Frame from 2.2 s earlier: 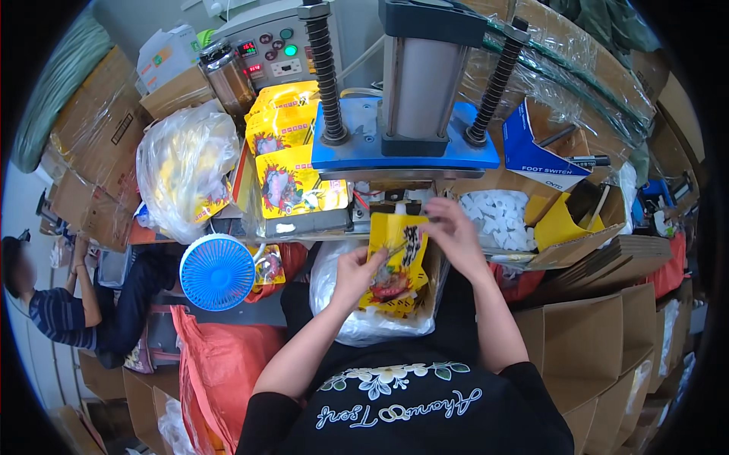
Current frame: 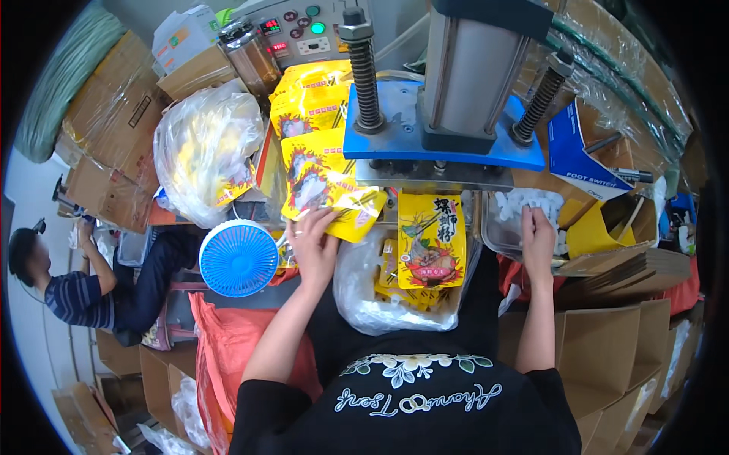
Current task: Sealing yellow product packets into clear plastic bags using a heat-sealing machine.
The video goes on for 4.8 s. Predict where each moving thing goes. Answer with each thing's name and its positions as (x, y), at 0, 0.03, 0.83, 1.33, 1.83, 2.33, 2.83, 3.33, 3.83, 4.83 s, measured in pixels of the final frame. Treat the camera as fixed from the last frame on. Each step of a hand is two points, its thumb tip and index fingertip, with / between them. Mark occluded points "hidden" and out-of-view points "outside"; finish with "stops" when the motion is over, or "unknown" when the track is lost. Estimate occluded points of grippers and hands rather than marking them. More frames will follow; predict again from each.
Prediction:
yellow printed pouch: (333, 200) (333, 207) (422, 244) (426, 227) (426, 227) hidden hidden hidden hidden hidden
yellow printed pouch: hidden hidden (324, 168) (323, 168) (401, 255) (426, 243) (424, 238) (424, 238) hidden hidden
yellow printed pouch: hidden hidden hidden hidden (324, 173) (324, 173) (333, 194) (410, 269) (429, 234) (417, 233)
yellow printed pouch: hidden hidden hidden hidden hidden hidden hidden (326, 169) (326, 169) (417, 265)
white plastic spout: (531, 207) (533, 208) (423, 189) (424, 198) (425, 206) hidden hidden hidden hidden hidden
white plastic spout: hidden hidden hidden (504, 211) (438, 243) (427, 185) hidden hidden hidden hidden
white plastic spout: hidden hidden hidden hidden hidden hidden (504, 210) (423, 250) hidden hidden
left hand: (341, 230)/(331, 213) (338, 229)/(331, 215) (410, 228)/(413, 230) (355, 213)/(336, 181) (388, 267)/(387, 261) (416, 223)/(418, 226) (348, 225)/(336, 202) (396, 275)/(394, 270) (422, 216)/(426, 222) (401, 271)/(400, 266)
right hand: (519, 215)/(521, 218) (520, 214)/(520, 216) (480, 209)/(486, 193) (503, 217)/(505, 205) (444, 245)/(442, 233) (492, 205)/(493, 193) (502, 216)/(501, 198) (423, 258)/(426, 243) (526, 225)/(536, 213) (431, 247)/(443, 238)

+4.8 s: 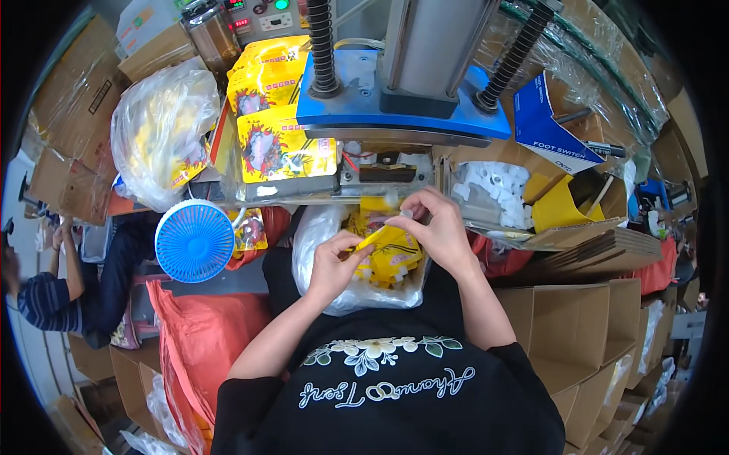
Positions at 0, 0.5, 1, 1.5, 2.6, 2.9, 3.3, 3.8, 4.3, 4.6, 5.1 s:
yellow printed pouch: (382, 239) (391, 213) (380, 212) (380, 212) hidden hidden hidden hidden hidden hidden hidden
yellow printed pouch: (285, 147) (285, 147) (293, 169) (368, 244) (383, 203) (383, 203) hidden hidden hidden hidden hidden
yellow printed pouch: hidden hidden hidden (285, 144) (288, 181) (357, 225) (391, 243) (386, 218) (388, 207) (388, 207) hidden
yellow printed pouch: hidden hidden hidden hidden hidden (282, 145) (282, 145) (282, 145) (282, 145) (288, 182) (376, 242)
white plastic spout: (403, 216) (390, 159) (388, 182) (385, 204) hidden hidden hidden hidden hidden hidden hidden
white plastic spout: hidden hidden (471, 191) (389, 227) (386, 184) (385, 171) hidden hidden hidden hidden hidden
white plastic spout: hidden hidden hidden hidden (476, 196) (421, 208) (409, 202) (395, 166) hidden hidden hidden
white plastic spout: hidden hidden hidden hidden hidden hidden hidden hidden (460, 187) (466, 188) (400, 224)
left hand: (365, 247)/(364, 243) (380, 194)/(384, 196) (309, 204)/(300, 179) (359, 251)/(360, 247) (288, 204)/(283, 189) (348, 242)/(349, 236) (375, 239)/(374, 239) (376, 208)/(380, 213) (338, 177)/(326, 156) (293, 205)/(290, 199) (369, 251)/(367, 250)
right hand: (396, 222)/(408, 212) (462, 195)/(466, 183) (470, 193)/(469, 180) (392, 234)/(389, 220) (474, 205)/(477, 193) (426, 213)/(422, 201) (414, 201)/(410, 191) (437, 183)/(440, 168) (459, 194)/(462, 181) (462, 196)/(466, 184) (403, 231)/(398, 214)

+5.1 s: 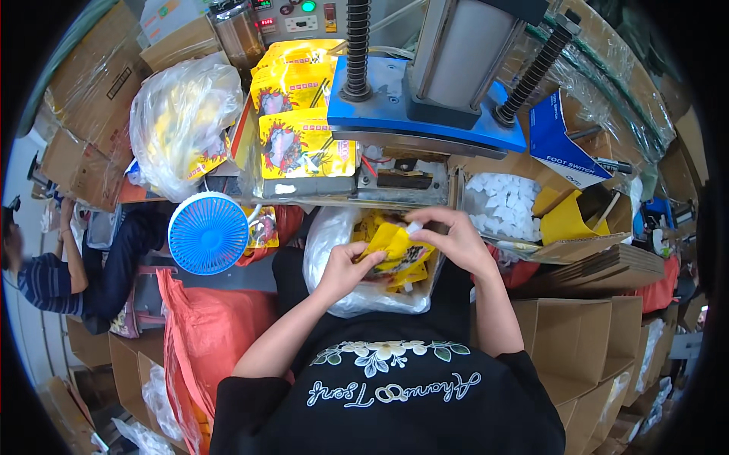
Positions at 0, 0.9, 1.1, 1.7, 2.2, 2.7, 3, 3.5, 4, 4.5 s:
yellow printed pouch: (390, 245) (404, 216) (404, 216) hidden hidden hidden hidden hidden hidden hidden
yellow printed pouch: (306, 144) (312, 171) (308, 183) (386, 254) (406, 214) (406, 220) (406, 220) hidden hidden hidden
yellow printed pouch: hidden hidden (301, 142) (301, 142) (301, 142) (306, 164) (336, 193) (386, 247) (405, 215) (404, 220)
yellow printed pouch: hidden hidden hidden hidden hidden hidden (305, 145) (305, 145) (305, 145) (312, 171)
white plastic spout: hidden (499, 198) (504, 197) (412, 249) hidden hidden hidden hidden hidden hidden
white plastic spout: hidden hidden hidden hidden (510, 210) (477, 203) (467, 221) (408, 234) hidden hidden
white plastic spout: hidden hidden hidden hidden hidden hidden hidden hidden (497, 209) (466, 216)
left hand: (381, 254)/(378, 253) (323, 207)/(314, 177) (307, 205)/(309, 197) (378, 266)/(374, 261) (395, 199)/(399, 203) (328, 205)/(313, 171) (323, 209)/(325, 202) (376, 259)/(374, 257) (391, 197)/(397, 202) (325, 208)/(314, 177)
right hand: (416, 235)/(412, 218) (487, 199)/(493, 191) (496, 198)/(502, 194) (411, 255)/(411, 241) (516, 190)/(505, 183) (491, 198)/(474, 190) (479, 213)/(472, 205) (407, 238)/(403, 227) (493, 215)/(499, 202) (465, 223)/(469, 210)

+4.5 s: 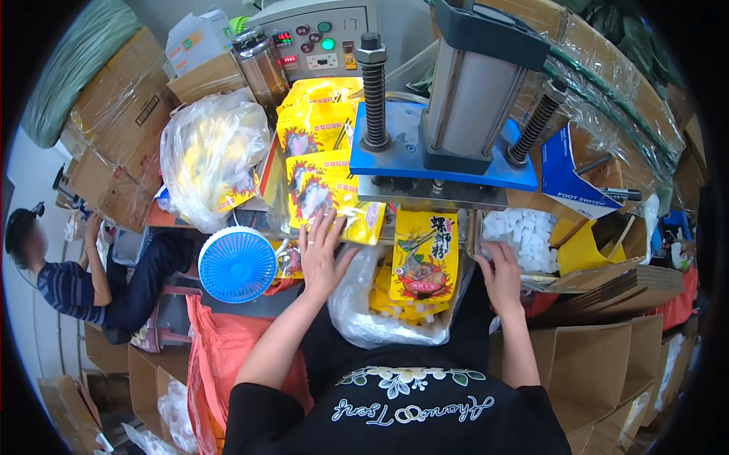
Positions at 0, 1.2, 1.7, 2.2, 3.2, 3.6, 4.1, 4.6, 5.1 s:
yellow printed pouch: (337, 207) (425, 251) (421, 253) (421, 253) hidden hidden hidden hidden hidden
yellow printed pouch: hidden (328, 181) (326, 182) (372, 247) (419, 255) (424, 257) hidden hidden hidden
yellow printed pouch: hidden hidden hidden (328, 184) (328, 184) (333, 221) (414, 273) (420, 261) (421, 241)
white plastic spout: (484, 250) (429, 201) (428, 204) (426, 207) hidden hidden hidden hidden hidden
white plastic spout: hidden hidden hidden hidden hidden (519, 248) (461, 254) (425, 209) (423, 210)
left hand: (350, 243)/(339, 212) (414, 242)/(417, 246) (357, 226)/(337, 190) (362, 261)/(361, 259) (402, 229)/(405, 228) (333, 243)/(332, 225) (404, 281)/(401, 279) (415, 244)/(417, 249) (363, 218)/(346, 192)
right hand: (483, 256)/(487, 244) (487, 236)/(488, 220) (491, 257)/(485, 241) (493, 253)/(488, 240) (494, 246)/(494, 239) (508, 248)/(509, 238) (456, 261)/(460, 246) (484, 236)/(491, 221) (499, 247)/(499, 234)

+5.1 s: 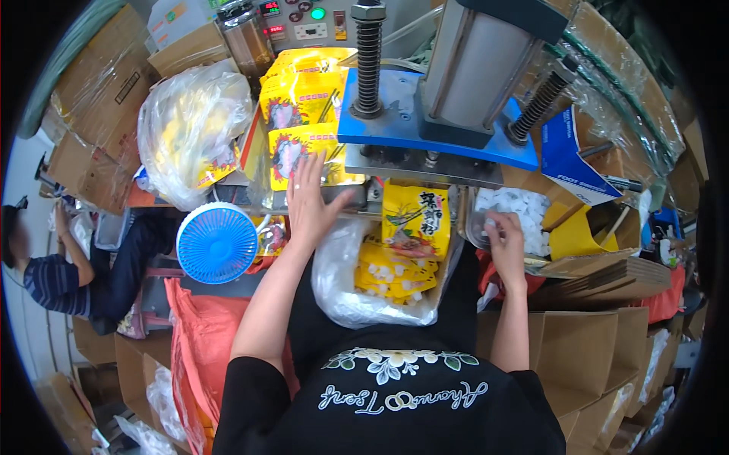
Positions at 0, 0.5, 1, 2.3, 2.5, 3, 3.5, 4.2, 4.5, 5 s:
yellow printed pouch: (313, 156) (379, 247) (411, 239) hidden hidden hidden hidden hidden hidden hidden
yellow printed pouch: hidden (313, 159) (313, 159) (406, 245) (415, 234) (411, 226) (411, 226) hidden hidden hidden
yellow printed pouch: hidden hidden hidden (316, 173) (316, 173) (316, 190) (393, 250) (409, 239) (414, 232) (414, 235)
yellow printed pouch: hidden hidden hidden hidden hidden hidden (313, 172) (313, 172) (313, 172) (323, 196)
white plastic spout: (492, 226) (426, 233) (416, 183) hidden hidden hidden hidden hidden hidden hidden
white plastic spout: hidden hidden hidden (427, 221) (418, 179) (414, 191) (409, 202) hidden hidden hidden
white plastic spout: hidden hidden hidden hidden hidden (497, 213) (457, 224) (419, 190) hidden hidden
left hand: (350, 194)/(333, 167) (370, 258)/(367, 255) (405, 225)/(406, 229) (398, 255)/(394, 256) (405, 216)/(406, 222) (329, 215)/(320, 193) (382, 260)/(378, 258) (404, 231)/(405, 234) (403, 205)/(407, 211) (326, 218)/(325, 209)
right hand: (490, 228)/(491, 214) (430, 241)/(436, 226) (467, 209)/(473, 194) (436, 230)/(433, 213) (483, 206)/(487, 194) (496, 211)/(499, 197) (454, 229)/(452, 213) (460, 207)/(462, 191) (482, 202)/(483, 189) (478, 217)/(482, 204)

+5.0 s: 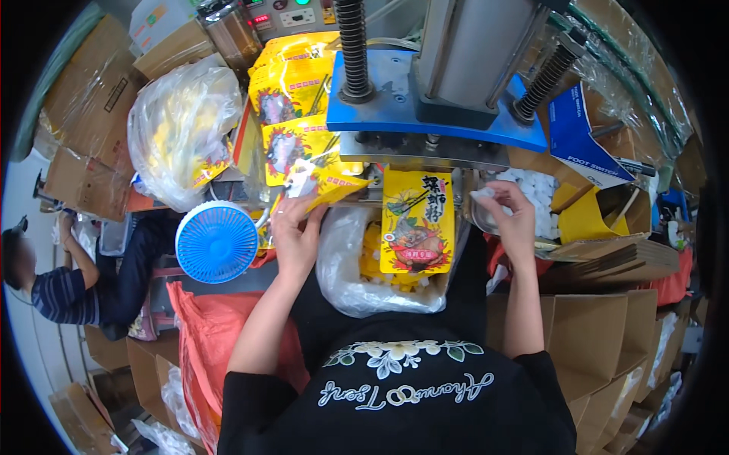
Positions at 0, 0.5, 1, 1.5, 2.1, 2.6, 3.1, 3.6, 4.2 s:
yellow printed pouch: (319, 187) (400, 236) (413, 218) (419, 218) hidden hidden hidden hidden hidden
yellow printed pouch: (302, 148) (302, 148) (302, 148) (335, 191) (409, 231) (412, 211) (412, 211) hidden hidden
yellow printed pouch: hidden hidden hidden (308, 151) (308, 151) (308, 151) (356, 204) (407, 224) (415, 211)
white plastic spout: (483, 195) (422, 213) hidden hidden hidden hidden hidden hidden hidden
white plastic spout: hidden hidden hidden (478, 204) (421, 188) hidden hidden hidden hidden
white plastic spout: hidden hidden hidden hidden hidden hidden (458, 199) (413, 170) hidden
left hand: (323, 209)/(321, 200) (395, 242)/(393, 241) (403, 190)/(404, 193) (323, 214)/(322, 205) (399, 226)/(397, 232) (379, 183)/(372, 176) (348, 227)/(348, 220) (397, 212)/(400, 217) (343, 185)/(320, 152)
right hand: (482, 200)/(487, 186) (429, 223)/(430, 204) (494, 214)/(494, 208) (476, 204)/(478, 197) (442, 207)/(447, 179) (488, 195)/(488, 185) (460, 206)/(460, 193) (464, 202)/(470, 183) (475, 221)/(481, 214)

